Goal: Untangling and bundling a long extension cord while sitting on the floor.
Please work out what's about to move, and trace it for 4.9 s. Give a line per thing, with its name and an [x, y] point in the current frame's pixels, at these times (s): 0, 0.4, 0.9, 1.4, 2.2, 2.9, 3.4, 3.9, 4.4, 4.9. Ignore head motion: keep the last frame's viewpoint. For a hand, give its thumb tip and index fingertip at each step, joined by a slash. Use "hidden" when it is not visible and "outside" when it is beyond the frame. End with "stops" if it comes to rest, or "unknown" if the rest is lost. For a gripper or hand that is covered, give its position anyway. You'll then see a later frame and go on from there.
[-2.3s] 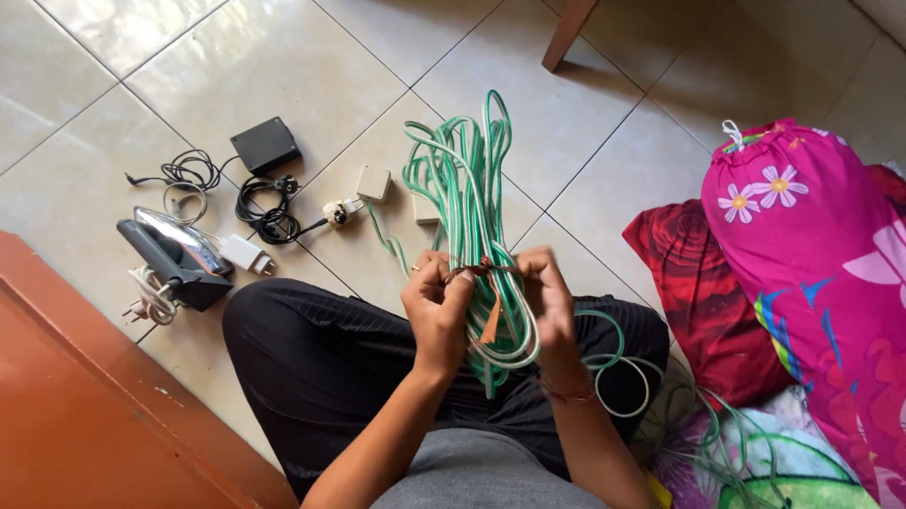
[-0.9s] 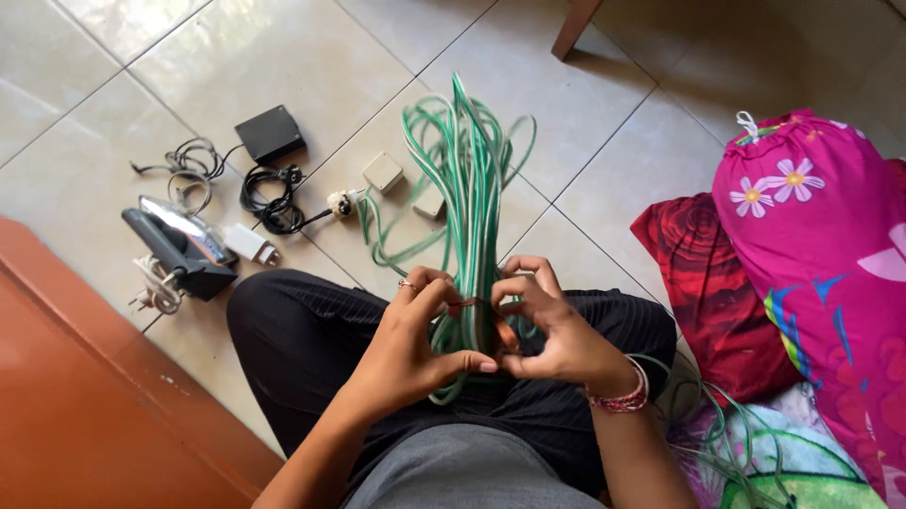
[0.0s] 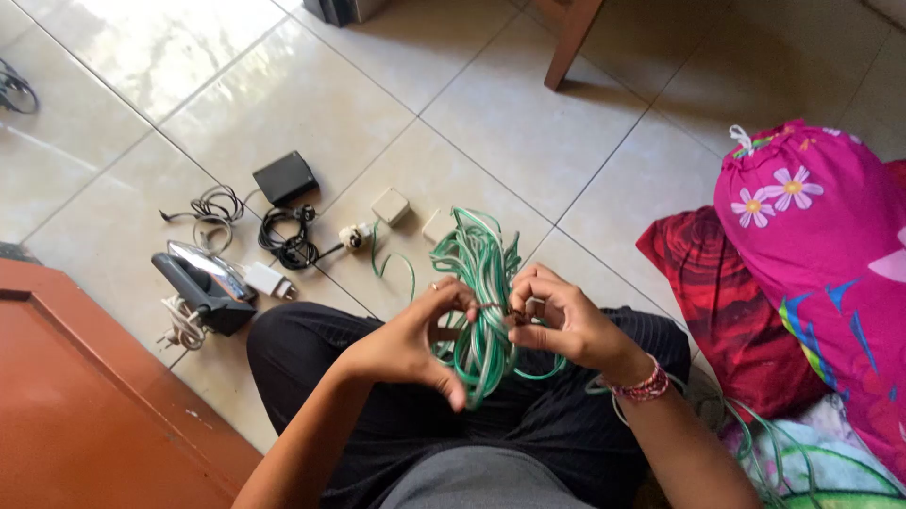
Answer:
green extension cord: [478, 297] [475, 277] [487, 288] [486, 271] [470, 272] [477, 260] [473, 279] [470, 277] [472, 279] [459, 289]
brown tie strip: [491, 307] [495, 313] [501, 298] [490, 230] [462, 205] [457, 221] [457, 238] [473, 272] [472, 257] [468, 250]
left hand: [468, 399]/[481, 319] [492, 371]/[474, 322] [497, 341]/[484, 311] [487, 280]/[462, 268] [451, 278]/[443, 249] [462, 275]/[455, 260] [474, 284]/[455, 280] [469, 280]/[448, 290] [481, 292]/[457, 290] [444, 259]/[430, 263]
right hand: [510, 340]/[517, 322] [506, 345]/[515, 311] [516, 344]/[535, 322] [519, 270]/[511, 258] [507, 256]/[494, 259] [482, 273]/[497, 256] [496, 274]/[494, 272] [498, 284]/[498, 288] [487, 273]/[491, 285] [476, 289]/[475, 294]

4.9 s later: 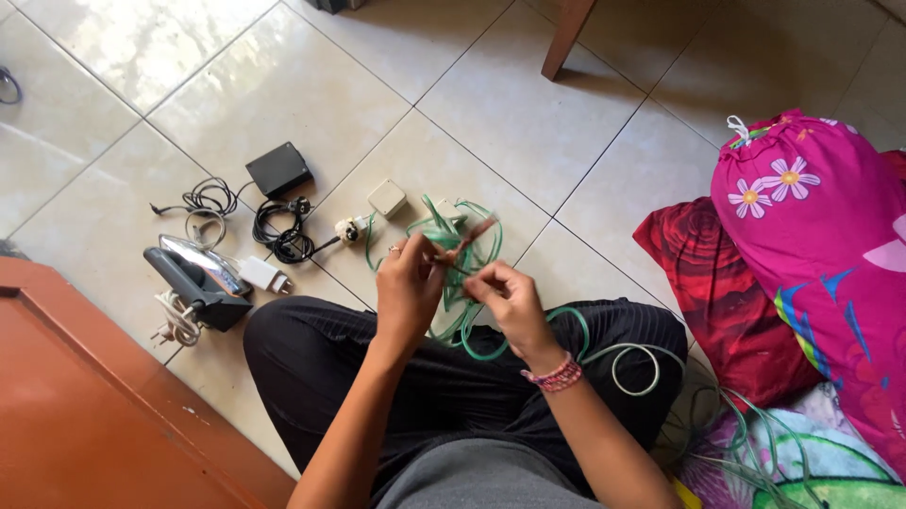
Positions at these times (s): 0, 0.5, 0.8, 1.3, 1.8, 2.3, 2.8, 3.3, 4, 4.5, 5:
green extension cord: [456, 283] [451, 336] [436, 349] [435, 338] [436, 340] [435, 265] stops
brown tie strip: [464, 243] [472, 292] [459, 275] [446, 261] [444, 274] [476, 274] [487, 278] [486, 287] [485, 307] stops
left hand: [440, 253]/[426, 257] [459, 275]/[454, 282] [443, 260]/[443, 262] [426, 262]/[420, 255] [430, 271]/[433, 253] [466, 282]/[461, 263] [475, 294]/[472, 275] [466, 307]/[468, 281] [474, 303]/[473, 298] [483, 307]/[480, 299] [482, 313]/[475, 312]
right hand: [473, 282]/[472, 287] [495, 294]/[492, 300] [473, 353]/[464, 324] [526, 323]/[529, 318] [528, 320]/[531, 320] [473, 315]/[473, 297] [490, 295]/[485, 293] [544, 257]/[529, 256] [530, 286]/[518, 287] [492, 305]/[496, 295] [503, 298]/[499, 297]

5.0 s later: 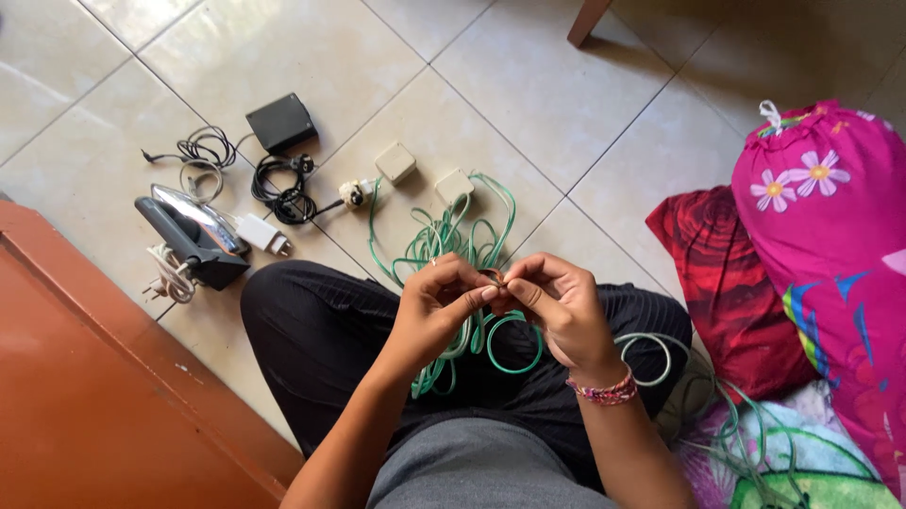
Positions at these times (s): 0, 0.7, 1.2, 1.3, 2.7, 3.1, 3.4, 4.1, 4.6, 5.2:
left hand: [493, 295]/[486, 292] [492, 292]/[498, 280] [483, 292]/[489, 285] [473, 287]/[482, 278] [482, 289]/[487, 280] [484, 280]/[485, 274] [477, 279]/[481, 278] [486, 289]/[485, 274] [490, 292]/[491, 280] [492, 300]/[488, 288]
right hand: [517, 281]/[512, 279] [510, 289]/[512, 280] [533, 276]/[538, 274] [551, 266]/[556, 266] [521, 282]/[524, 275] [511, 283]/[511, 267] [504, 283]/[503, 273] [506, 285]/[508, 277] [504, 288]/[508, 278] [503, 294]/[505, 286]

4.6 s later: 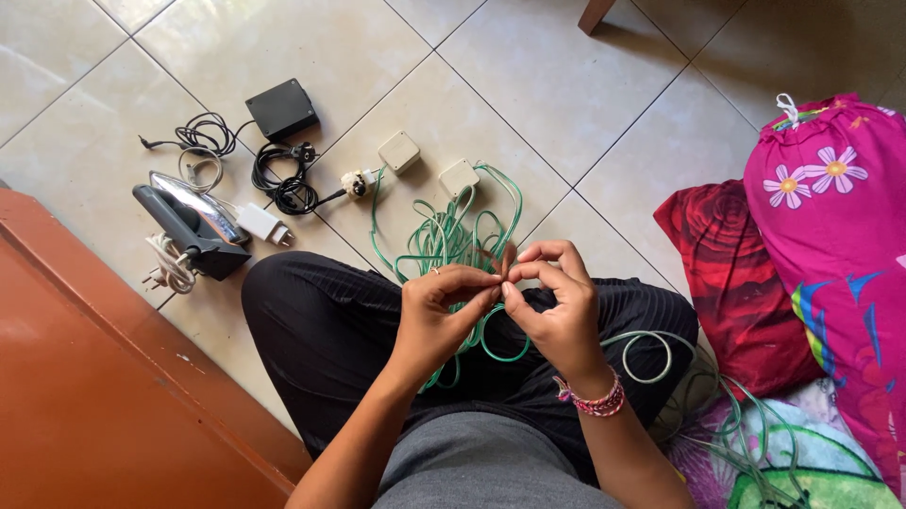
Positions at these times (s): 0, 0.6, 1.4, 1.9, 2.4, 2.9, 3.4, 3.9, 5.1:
brown tie strip: [505, 269] [494, 273] [497, 278] [499, 280] [494, 277] [494, 289] [494, 293] [500, 295] [507, 287]
left hand: [493, 290]/[494, 278] [495, 298]/[491, 286] [496, 298]/[494, 284] [495, 297]/[491, 284] [491, 291]/[486, 285] [491, 290]/[485, 287] [489, 296]/[487, 293] [494, 299]/[490, 299] [504, 294]/[503, 297]
right hand: [508, 286]/[512, 276] [507, 292]/[509, 284] [504, 292]/[506, 284] [506, 290]/[508, 284] [508, 291]/[512, 282] [507, 296]/[504, 281] [503, 298]/[506, 290] [501, 299]/[508, 296] [519, 302]/[524, 297]

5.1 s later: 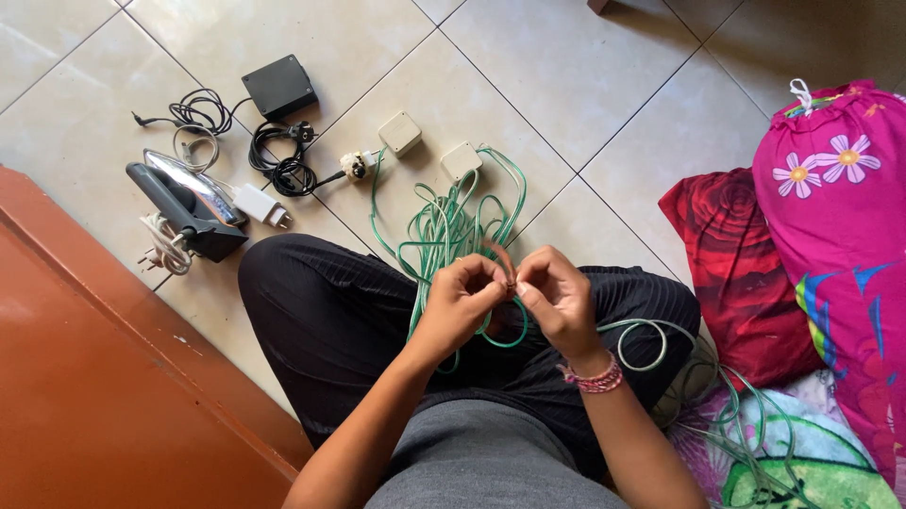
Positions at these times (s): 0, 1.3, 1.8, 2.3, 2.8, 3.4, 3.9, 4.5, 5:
brown tie strip: [510, 277] [498, 279] [506, 282] [498, 276] [507, 271] [481, 303] [482, 295] [496, 288] [497, 285]
left hand: [506, 284]/[506, 287] [497, 279]/[492, 280] [498, 283]/[492, 285] [494, 284]/[490, 286] [489, 281]/[489, 283] [467, 278]/[467, 274] [478, 296]/[473, 280] [483, 288]/[482, 285] [487, 286]/[492, 278]
right hand: [522, 292]/[527, 287] [506, 288]/[507, 277] [528, 274]/[526, 269] [514, 290]/[520, 273] [542, 265]/[537, 261] [512, 295]/[502, 302] [501, 312]/[496, 302] [501, 303]/[504, 286] [507, 291]/[508, 289]

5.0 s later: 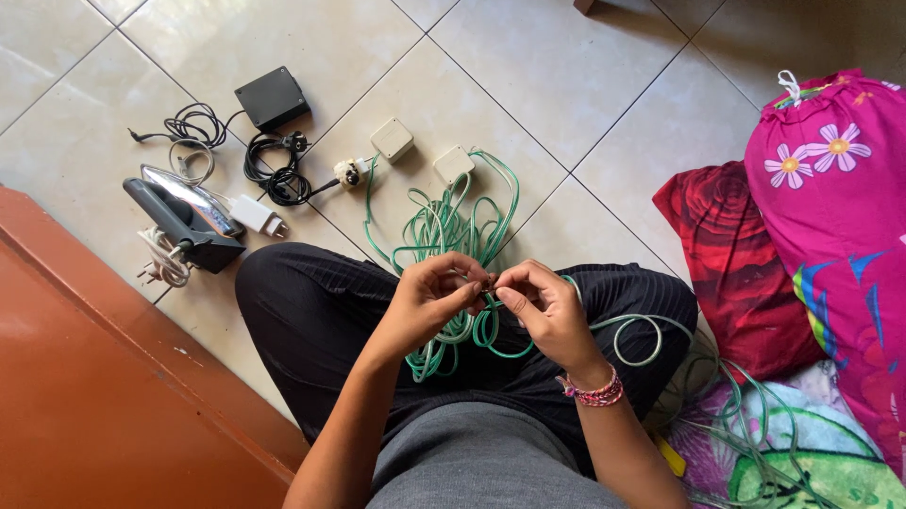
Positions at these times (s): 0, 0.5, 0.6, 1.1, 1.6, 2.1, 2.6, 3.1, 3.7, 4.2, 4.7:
brown tie strip: [490, 287] [493, 288] [496, 279] [495, 271] [501, 279] [505, 286] [508, 277] stops
left hand: [479, 288]/[484, 280] [488, 298]/[482, 287] [492, 298]/[488, 291] [488, 283]/[489, 271] [495, 290]/[493, 278] [496, 298]/[496, 290] [500, 290]/[499, 281] [505, 291]/[504, 277] [499, 289]/[494, 275] stops
right hand: [500, 293]/[500, 291] [499, 292]/[500, 288] [501, 291]/[502, 288] [507, 284]/[511, 275] [507, 287]/[514, 277] [509, 295]/[510, 290] [509, 287]/[509, 283] [510, 283]/[509, 282] [512, 285]/[511, 283] [509, 289]/[504, 285] [513, 285]/[512, 282]

